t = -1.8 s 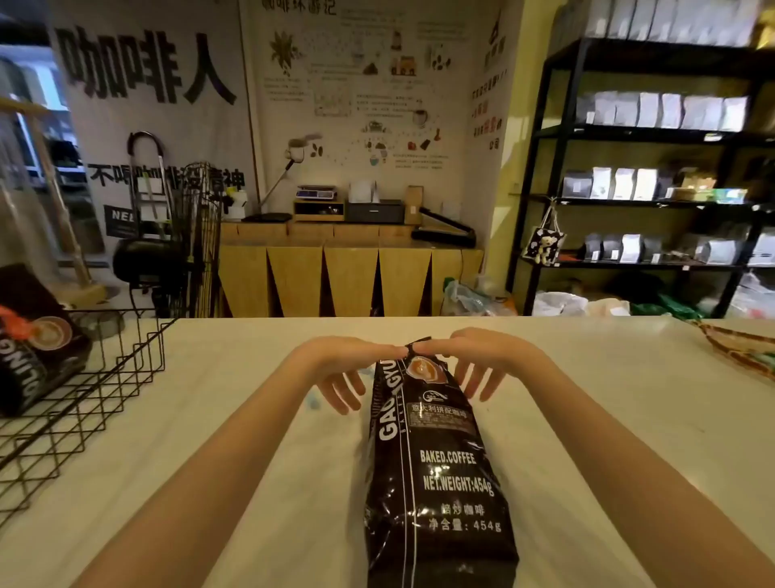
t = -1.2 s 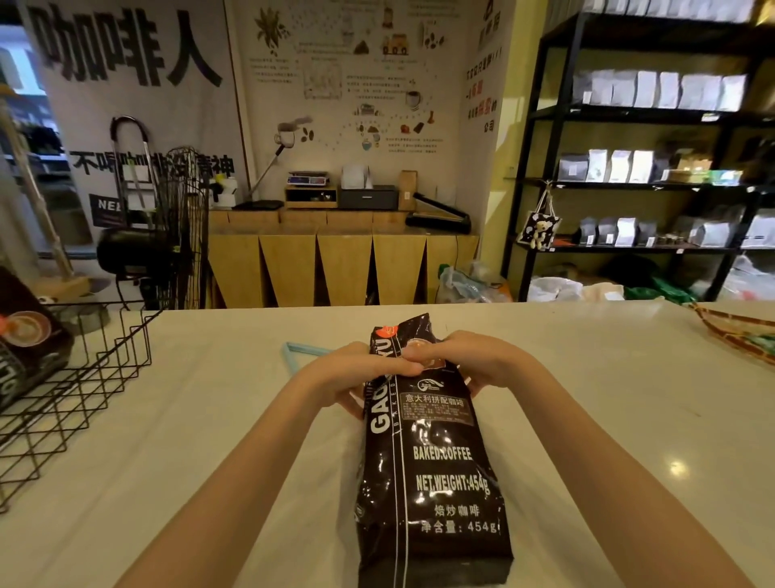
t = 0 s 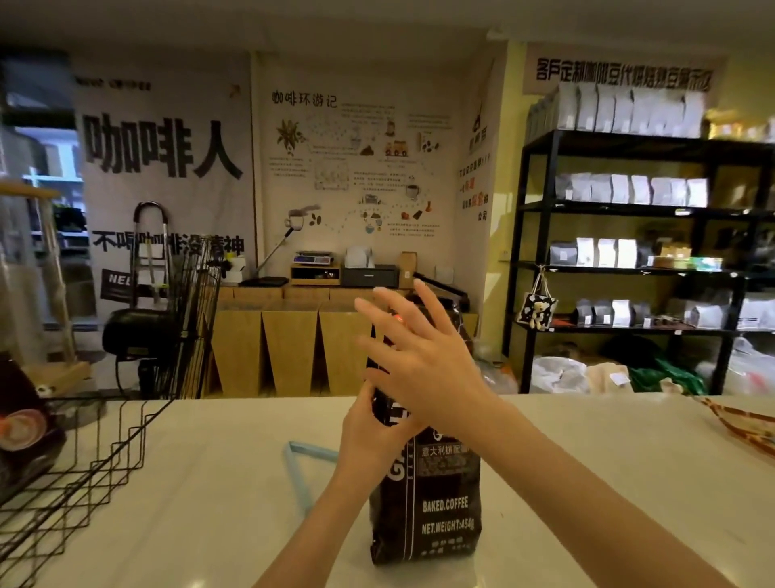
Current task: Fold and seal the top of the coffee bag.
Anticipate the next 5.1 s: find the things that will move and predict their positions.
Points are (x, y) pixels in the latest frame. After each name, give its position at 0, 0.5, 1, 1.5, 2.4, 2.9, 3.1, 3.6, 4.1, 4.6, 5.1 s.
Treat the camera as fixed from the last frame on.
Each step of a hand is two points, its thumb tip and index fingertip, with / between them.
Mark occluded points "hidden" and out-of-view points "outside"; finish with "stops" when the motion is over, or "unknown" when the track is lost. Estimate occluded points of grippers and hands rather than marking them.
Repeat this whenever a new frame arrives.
left hand: (435, 407)/(403, 370) (447, 416)/(412, 369) (425, 391)/(423, 387) (429, 391)/(417, 367) (442, 380)/(436, 367) (426, 364)/(423, 360) (432, 342)/(403, 309) (455, 320)/(449, 307) (446, 303)/(427, 305) (436, 303)/(425, 317) (415, 338)/(406, 371)
right hand: (360, 367)/(357, 338) (338, 370)/(388, 361) (332, 338)/(391, 357) (313, 339)/(369, 365) (434, 386)/(444, 365) (430, 368)/(429, 365) (432, 374)/(431, 355) (429, 385)/(434, 372) (432, 378)/(435, 367) (413, 400)/(430, 374) (419, 383)/(427, 371)

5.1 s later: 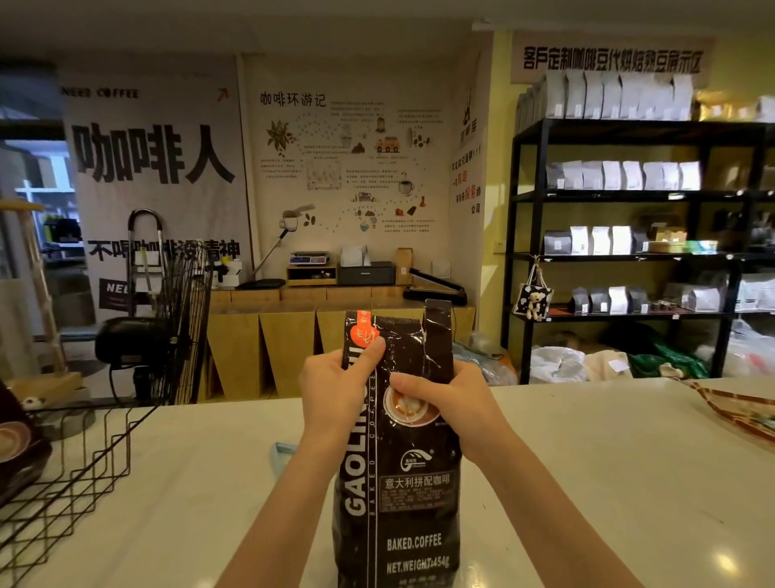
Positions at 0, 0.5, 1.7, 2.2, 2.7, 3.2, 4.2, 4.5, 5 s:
dark brown coffee bag: (398, 451) (394, 452) (405, 446) (411, 444) (407, 456) (405, 453) (417, 450) stops
left hand: (384, 335)/(378, 369) (367, 330)/(388, 346) (460, 294)/(452, 300) (434, 334)/(359, 269) (391, 388)/(387, 378) (384, 387)/(382, 376) (431, 416)/(407, 380) (413, 393)/(403, 380) (411, 392)/(396, 372)
right hand: (388, 381)/(397, 368) (398, 372)/(397, 373) (428, 347)/(406, 368) (440, 344)/(428, 354) (433, 402)/(419, 407) (429, 402)/(418, 404) (417, 395)/(424, 385) (411, 397)/(417, 384) (411, 388)/(415, 377)

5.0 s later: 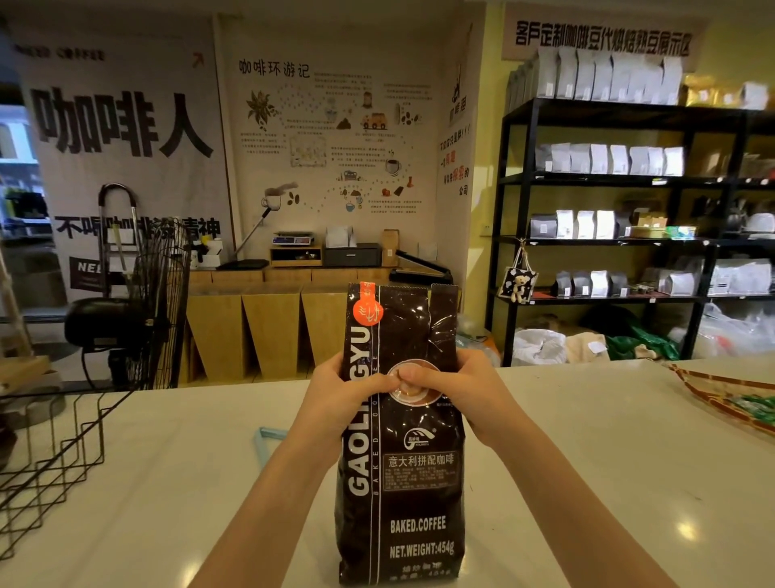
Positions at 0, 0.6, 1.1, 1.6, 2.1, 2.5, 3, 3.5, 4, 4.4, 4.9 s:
dark brown coffee bag: (402, 436) (400, 438) (399, 442) (403, 449) (404, 461) (403, 462) (405, 461) (412, 470) stops
light blue sealing clip: (265, 440) (265, 440) (265, 440) (265, 440) (265, 440) (265, 440) (265, 440) (265, 440) (265, 440) (265, 440) (287, 447)
left hand: (400, 376)/(385, 356) (365, 347)/(385, 357) (357, 346)/(363, 319) (367, 349)/(380, 318) (377, 364)/(379, 340) (375, 362)/(377, 352) (380, 352)/(380, 356) (372, 344)/(401, 350) (369, 345)/(395, 350) (382, 348)/(398, 345) (256, 448)/(289, 437)
right hand: (400, 372)/(405, 361) (431, 365)/(413, 365) (437, 342)/(431, 311) (437, 358)/(430, 318) (439, 362)/(429, 342) (437, 355)/(424, 333) (435, 356)/(420, 337) (428, 352)/(418, 348) (433, 344)/(418, 351) (421, 356)/(417, 351) (422, 352)/(420, 354)

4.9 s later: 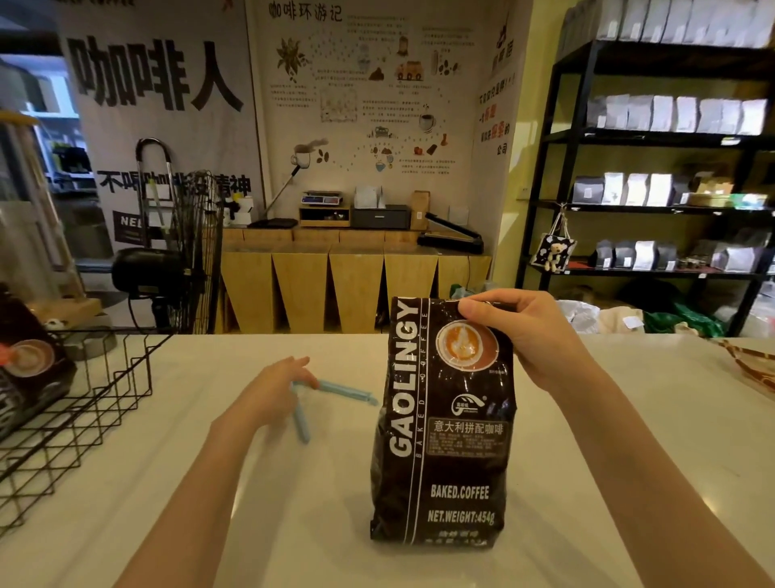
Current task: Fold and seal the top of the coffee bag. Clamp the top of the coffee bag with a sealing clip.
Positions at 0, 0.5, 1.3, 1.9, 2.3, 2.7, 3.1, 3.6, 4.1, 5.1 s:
dark brown coffee bag: (446, 422) (444, 421) (447, 424) (446, 424) (446, 426) (447, 431) (443, 432) (445, 434) (442, 438) (442, 440)
light blue sealing clip: (317, 394) (325, 408) (347, 296) (433, 319) (471, 328) (478, 330) (468, 331) (477, 330) (468, 337) (470, 334)
left hand: (288, 393)/(319, 385) (305, 418)/(326, 405) (298, 312)/(312, 300) (392, 320)/(403, 291) (425, 324)/(423, 283) (428, 328)/(427, 289) (423, 332)/(424, 297) (428, 329)/(431, 309) (421, 335)/(422, 313) (420, 332)/(425, 309)
right hand: (458, 306)/(457, 307) (463, 307)/(458, 307) (466, 305)/(461, 309) (467, 303)/(462, 307) (470, 299)/(460, 316) (474, 298)/(458, 316) (488, 312)/(457, 303) (496, 330)/(465, 283) (482, 339)/(474, 313) (488, 336)/(483, 305)

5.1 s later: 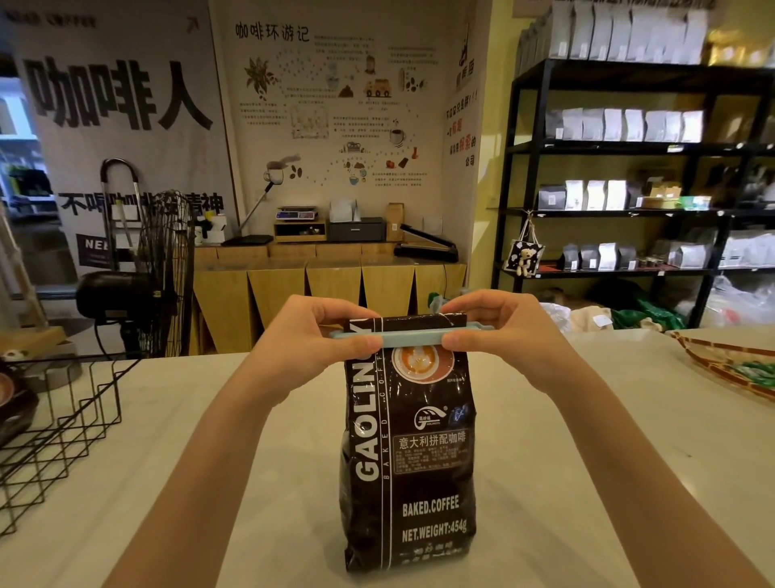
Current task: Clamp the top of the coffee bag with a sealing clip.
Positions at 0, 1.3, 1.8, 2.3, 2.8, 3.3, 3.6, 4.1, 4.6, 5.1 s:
dark brown coffee bag: (408, 441) (411, 441) (413, 442) (411, 444) (406, 439) (408, 445) (408, 448) (403, 445) (403, 438) (370, 421)
light blue sealing clip: (412, 337) (409, 334) (441, 331) (437, 333) (420, 329) (418, 334) (418, 335) (409, 333) (401, 333) (365, 311)
left hand: (384, 339)/(388, 317) (382, 335)/(383, 309) (471, 324)/(471, 297) (463, 321)/(466, 301) (447, 315)/(446, 295) (456, 320)/(456, 302) (460, 325)/(458, 309) (450, 328)/(445, 281) (394, 407)/(377, 385) (356, 377)/(346, 373)
right hand: (447, 340)/(442, 311) (467, 340)/(454, 317) (469, 338)/(460, 319) (467, 339)/(458, 321) (452, 328)/(447, 306) (456, 333)/(445, 324) (466, 336)/(452, 322) (447, 329)/(439, 316) (444, 337)/(433, 325) (402, 400)/(387, 386)

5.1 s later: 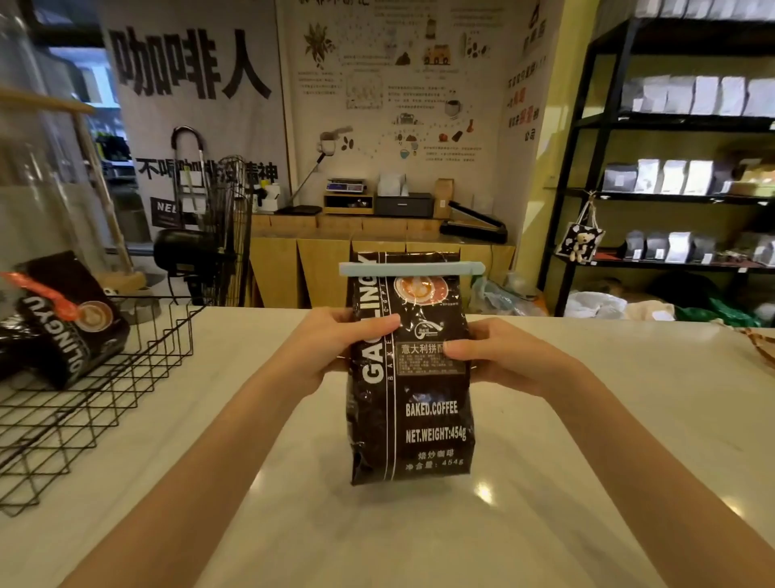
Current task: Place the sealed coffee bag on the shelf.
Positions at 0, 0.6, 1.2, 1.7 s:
dark brown coffee bag: (409, 369) (19, 228) outside outside
light blue sealing clip: (412, 268) outside outside outside
left hand: (400, 327)/(390, 324) (6, 195)/outside outside outside
right hand: (441, 353)/(427, 340) (82, 227)/(91, 221) outside outside

